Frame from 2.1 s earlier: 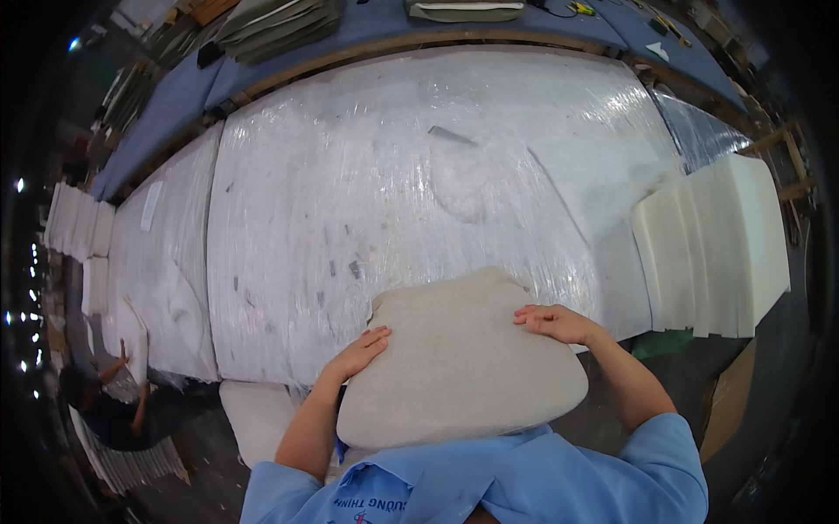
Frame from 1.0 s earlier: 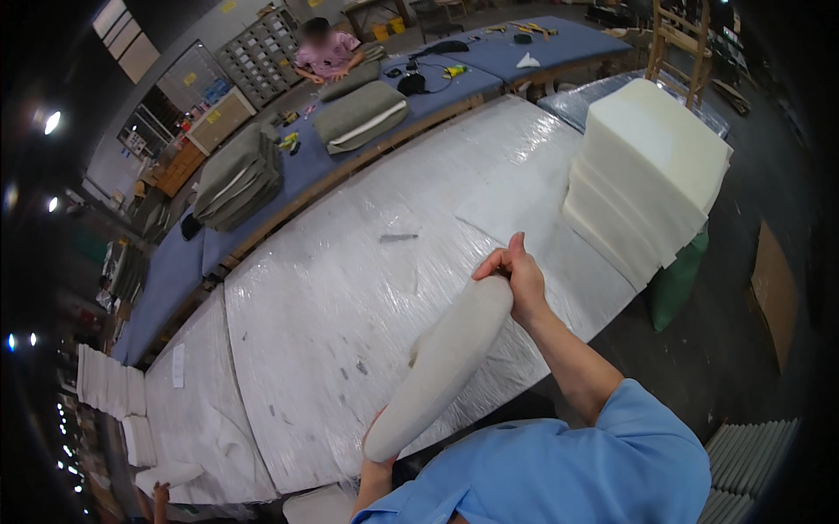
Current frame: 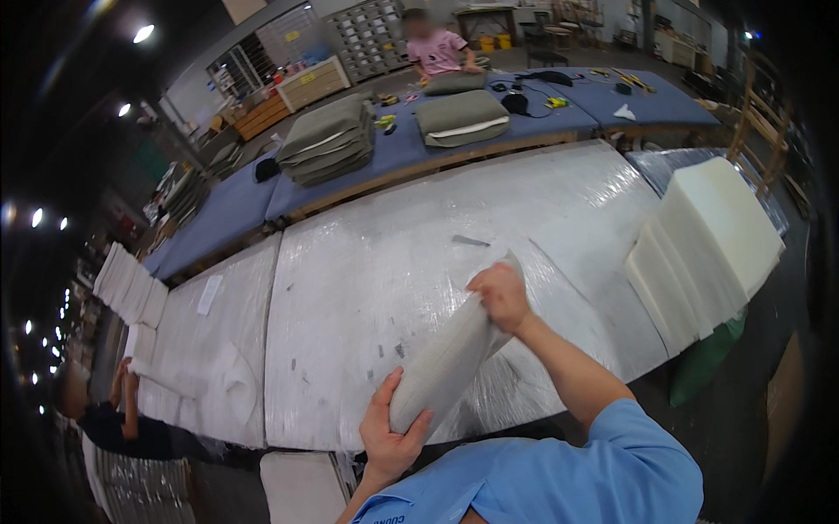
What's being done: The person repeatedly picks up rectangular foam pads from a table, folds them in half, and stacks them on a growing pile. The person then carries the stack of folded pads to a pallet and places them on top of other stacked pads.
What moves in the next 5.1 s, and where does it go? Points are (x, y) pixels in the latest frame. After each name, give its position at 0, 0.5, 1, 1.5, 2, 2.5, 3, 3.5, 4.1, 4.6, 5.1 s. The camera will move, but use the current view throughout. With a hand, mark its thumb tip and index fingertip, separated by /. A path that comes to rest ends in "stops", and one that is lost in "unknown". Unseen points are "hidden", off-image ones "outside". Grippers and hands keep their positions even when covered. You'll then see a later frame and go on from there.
light grey fabric-covered seat cushion: (452, 354) (463, 323) (483, 326) (491, 331) (498, 328) (501, 279) (494, 298) (487, 315) (491, 316) (484, 313) (497, 336)
left hand: (425, 411)/(395, 375) (454, 393)/(425, 364) (480, 402)/(451, 360) (472, 394)/(465, 358) (494, 407)/(473, 356) (490, 381)/(466, 329) (488, 383)/(460, 332) (503, 318)/(480, 277) (495, 214)/(512, 225) (479, 208)/(491, 224) (475, 222)/(481, 245)
right hand: (474, 290)/(468, 293) (482, 237)/(480, 248) (498, 251)/(493, 262) (503, 256)/(498, 263) (508, 261)/(503, 266) (472, 316)/(468, 313) (515, 207)/(512, 227) (516, 201)/(517, 229) (534, 207)/(521, 231) (518, 201)/(510, 225) (508, 206)/(503, 231)

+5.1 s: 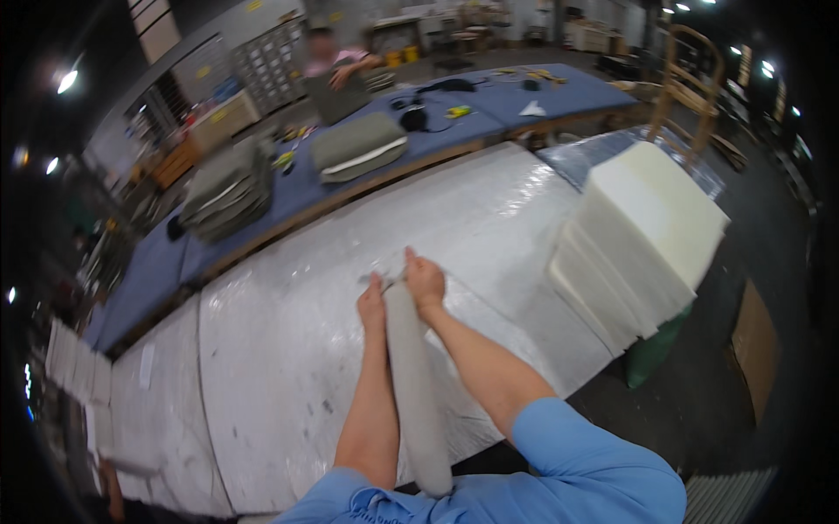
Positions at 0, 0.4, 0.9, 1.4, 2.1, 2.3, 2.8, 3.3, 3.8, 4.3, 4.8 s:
light grey fabric-covered seat cushion: (417, 386) (413, 376) (397, 375) (391, 366) (385, 363) (390, 366) (399, 371) (395, 365) (395, 363) (397, 364) (409, 367)
left hand: (371, 272)/(384, 293) (362, 270)/(385, 286) (371, 252)/(389, 280) (338, 268)/(371, 275) (337, 269)/(358, 262) (359, 252)/(368, 244) (367, 244)/(364, 244) (351, 262)/(362, 255) (340, 258)/(375, 272) (364, 258)/(397, 277) (374, 263)/(397, 289)
right hand: (404, 249)/(405, 274) (413, 251)/(395, 261) (390, 261)/(387, 253) (390, 255)/(388, 255) (386, 260)/(380, 255) (378, 242)/(373, 241) (390, 257)/(389, 245) (383, 250)/(386, 269) (383, 246)/(394, 263) (378, 235)/(396, 255) (382, 237)/(394, 249)

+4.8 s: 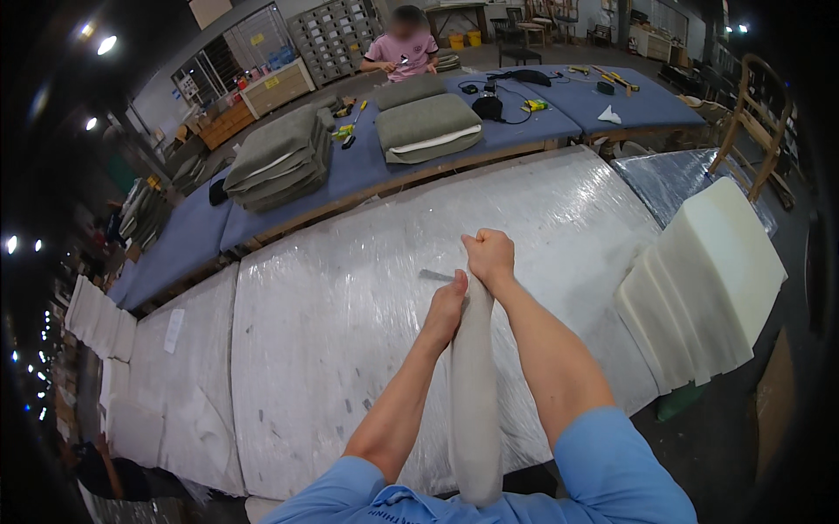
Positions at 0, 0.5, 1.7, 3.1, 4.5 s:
light grey fabric-covered seat cushion: (475, 386) (479, 383) (476, 386) (473, 383) (453, 389)
left hand: (457, 269)/(474, 297) (479, 300)/(484, 287) (444, 265)/(458, 274) (469, 277)/(473, 284) (439, 278)/(448, 289)
right hand: (464, 236)/(476, 252) (467, 239)/(479, 258) (442, 238)/(459, 254) (438, 254)/(457, 266) (457, 336)/(454, 342)

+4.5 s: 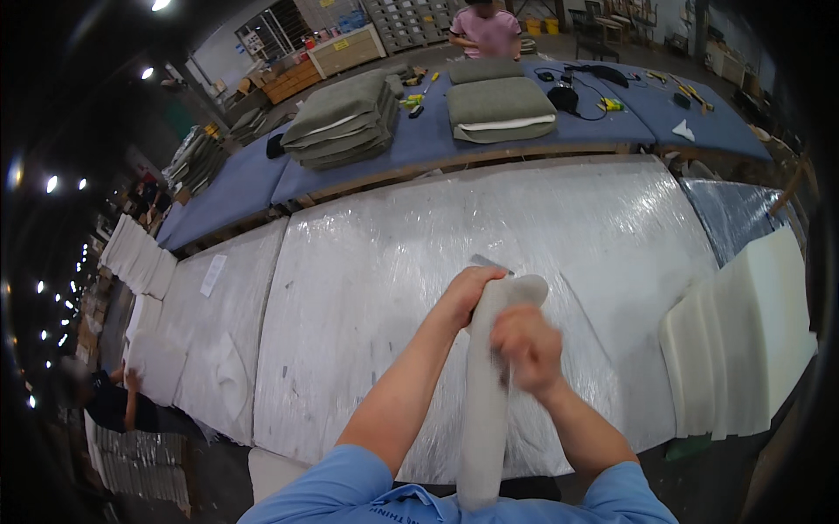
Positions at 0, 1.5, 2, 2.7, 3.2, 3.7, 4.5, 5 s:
light grey fabric-covered seat cushion: (488, 386) (523, 358) (476, 421) (480, 453) (436, 407) (452, 403) (470, 394) (469, 392)
left hand: (500, 269)/(506, 281) (414, 365)/(437, 371) (353, 393)/(374, 385) (390, 420)/(402, 408) (434, 394)/(405, 343) (439, 381)/(433, 346) (452, 377)/(443, 343) (447, 316)/(442, 286)
right hand: (508, 337)/(502, 341) (642, 282)/(620, 292) (606, 396)/(581, 388) (573, 447)/(561, 437) (494, 407)/(492, 399) (462, 397)/(471, 354) (444, 294)/(466, 263) (443, 248)/(462, 253)

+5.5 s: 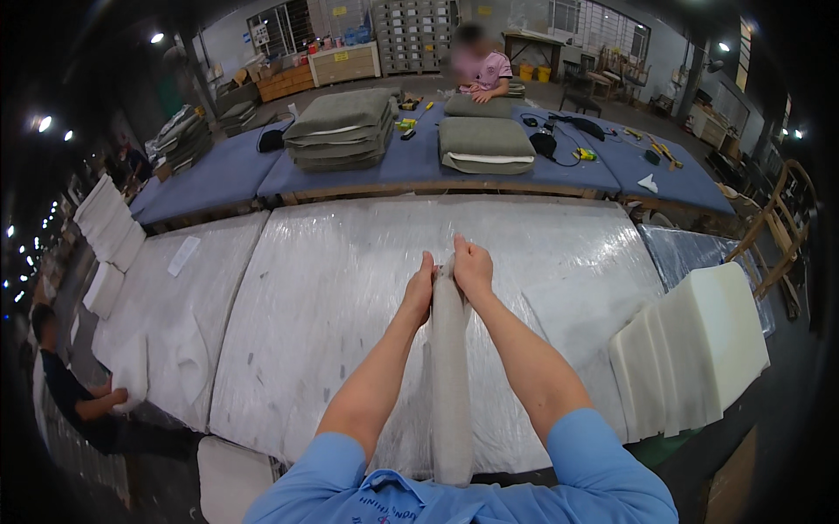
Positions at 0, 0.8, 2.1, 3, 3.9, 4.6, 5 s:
light grey fabric-covered seat cushion: (450, 373) (425, 384) (405, 435) (409, 489) hidden hidden hidden
left hand: (429, 252)/(454, 268) (392, 295)/(402, 298) (315, 463)/(333, 462) outside unknown
right hand: (462, 234)/(461, 260) (466, 292)/(474, 307) (492, 364)/(471, 372) (402, 463)/(400, 455) outside unknown

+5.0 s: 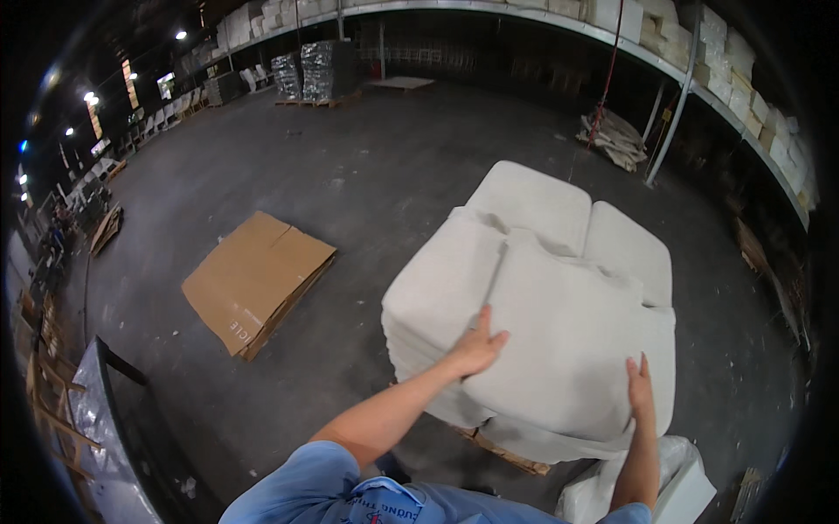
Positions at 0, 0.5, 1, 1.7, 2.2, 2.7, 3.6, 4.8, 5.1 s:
light grey fabric-covered seat cushion: (561, 338) (563, 324) (542, 294) (474, 211) (511, 189) (520, 202) (526, 212) (524, 211) (519, 216)
left hand: (502, 331)/(478, 306) (481, 354)/(480, 330) (421, 262)/(446, 249) (414, 125)/(442, 147) (490, 126)/(512, 132) (542, 169)/(564, 175) (511, 186)/(511, 204) (580, 226)/(572, 248) (576, 235)/(563, 256)
right hand: (625, 355)/(639, 348) (626, 346)/(632, 351) (579, 385)/(590, 397) (401, 344)/(448, 362) (441, 248)/(467, 266) (474, 200)/(481, 222) (413, 222)/(413, 220) (451, 237)/(461, 254) (439, 235)/(449, 253)

